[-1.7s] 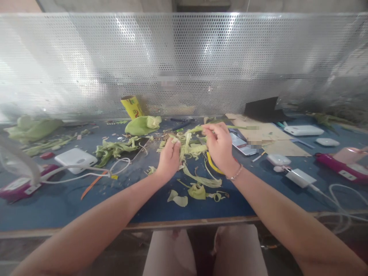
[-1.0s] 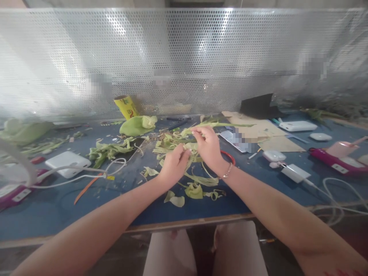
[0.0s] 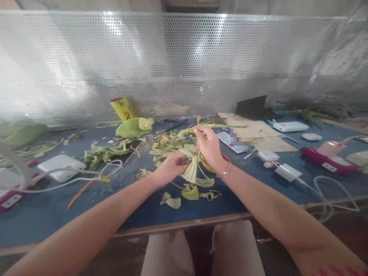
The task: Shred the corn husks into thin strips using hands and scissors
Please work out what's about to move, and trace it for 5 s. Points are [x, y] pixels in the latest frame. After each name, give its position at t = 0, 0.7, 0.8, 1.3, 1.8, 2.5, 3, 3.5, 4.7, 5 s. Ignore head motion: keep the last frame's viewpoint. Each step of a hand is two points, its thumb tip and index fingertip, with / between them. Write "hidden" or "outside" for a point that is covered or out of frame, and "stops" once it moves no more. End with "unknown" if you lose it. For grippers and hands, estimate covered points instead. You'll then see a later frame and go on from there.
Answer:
pale green knotted corn husk bundle: [192, 160] [181, 148] [180, 147] [174, 149] [180, 143] [179, 144] [177, 144] [181, 145] [179, 146] [177, 146]
left hand: [195, 170]/[198, 157] [184, 152]/[182, 146] [184, 152]/[184, 145] [181, 152]/[181, 147] [180, 149]/[179, 142] [180, 147]/[177, 143] [182, 149]/[175, 147] [180, 151]/[178, 145] [180, 147]/[181, 149] [181, 149]/[178, 151]
right hand: [197, 130]/[193, 130] [188, 140]/[185, 140] [186, 142]/[182, 143] [182, 148]/[174, 144] [187, 139]/[184, 137] [184, 143]/[184, 140] [183, 146]/[181, 145] [186, 144]/[182, 145] [183, 145]/[182, 147] [181, 146]/[181, 147]

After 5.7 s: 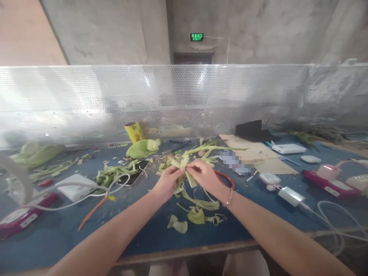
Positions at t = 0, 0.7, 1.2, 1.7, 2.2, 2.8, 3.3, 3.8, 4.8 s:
pale green knotted corn husk bundle: [183, 165] [183, 167] [183, 169] [181, 171] [182, 171] [182, 170] [181, 173] [180, 175] [170, 164]
left hand: [187, 168]/[186, 168] [185, 169]/[184, 169] [186, 170]/[185, 170] [188, 176]/[187, 174] [185, 167]/[185, 169] [186, 167]/[186, 170] [188, 171]/[185, 173] [187, 172]/[185, 175] [179, 165]/[174, 164]
right hand: [188, 168]/[186, 170] [187, 170]/[187, 172] [185, 171]/[187, 172] [186, 170]/[185, 170] [186, 167]/[187, 170] [187, 168]/[187, 170] [187, 170]/[185, 172] [188, 171]/[187, 174] [208, 170]/[213, 171]

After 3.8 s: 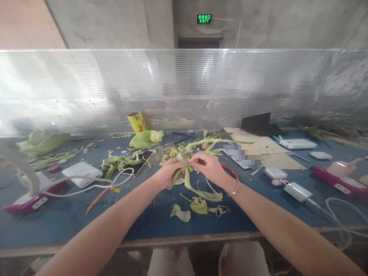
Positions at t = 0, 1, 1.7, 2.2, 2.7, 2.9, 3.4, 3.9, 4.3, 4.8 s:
pale green knotted corn husk bundle: [183, 166] [173, 155] [181, 165] [185, 166] [165, 151] [156, 149] [155, 149] [158, 149] [158, 148] [169, 151]
thin corn husk strip: hidden hidden hidden hidden hidden hidden hidden [184, 156] [188, 142] [174, 122]
left hand: [190, 164]/[188, 166] [182, 156]/[176, 155] [190, 174]/[191, 172] [192, 177]/[192, 175] [173, 150]/[170, 151] [162, 145]/[159, 146] [161, 145]/[158, 147] [165, 145]/[163, 147] [165, 145]/[162, 147] [178, 150]/[175, 150]
right hand: [191, 163]/[190, 165] [211, 162]/[216, 163] [190, 175]/[184, 170] [190, 175]/[191, 178] [236, 153]/[233, 151] [232, 148]/[229, 148] [205, 160]/[202, 158] [192, 161]/[193, 163] [194, 143]/[195, 150] [184, 126]/[184, 134]

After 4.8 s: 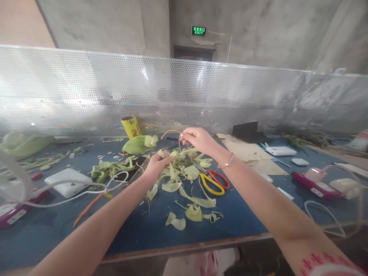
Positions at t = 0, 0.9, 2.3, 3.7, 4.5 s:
pale green knotted corn husk bundle: [166, 158] [171, 164] [178, 168] stops
left hand: [175, 158]/[171, 157] [182, 170]/[178, 169] [188, 176]/[185, 174] [184, 165]/[177, 163] [183, 166]/[181, 166]
right hand: [182, 135]/[181, 143] [202, 151]/[200, 147] [188, 166]/[195, 174] [189, 165]/[186, 167] [188, 169]/[189, 172]

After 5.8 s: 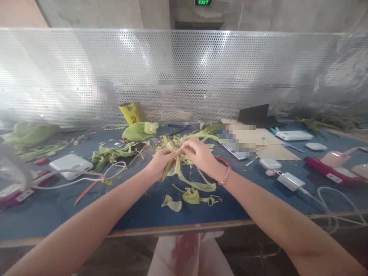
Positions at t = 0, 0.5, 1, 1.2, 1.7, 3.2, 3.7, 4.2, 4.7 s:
left hand: [183, 151]/[181, 152] [185, 154]/[182, 155] [185, 155]/[183, 154] [185, 154]/[183, 154] [184, 154]/[183, 153] [183, 156]/[182, 150] [185, 160]/[184, 150] [186, 160]/[182, 150] [184, 154]/[181, 149]

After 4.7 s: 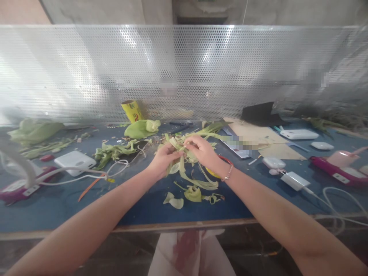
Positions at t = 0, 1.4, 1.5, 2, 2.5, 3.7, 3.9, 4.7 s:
left hand: [186, 152]/[183, 146] [181, 150]/[178, 147] [181, 150]/[179, 147] [177, 147]/[172, 144] [178, 147]/[173, 144] [181, 148]/[177, 144] [181, 148]/[177, 144] [178, 145]/[174, 139]
right hand: [186, 145]/[185, 147] [192, 146]/[192, 145] [193, 147]/[191, 149] [187, 158]/[184, 156] [186, 157]/[183, 151] [187, 145]/[183, 145] [184, 148]/[182, 145] [184, 150]/[180, 145]

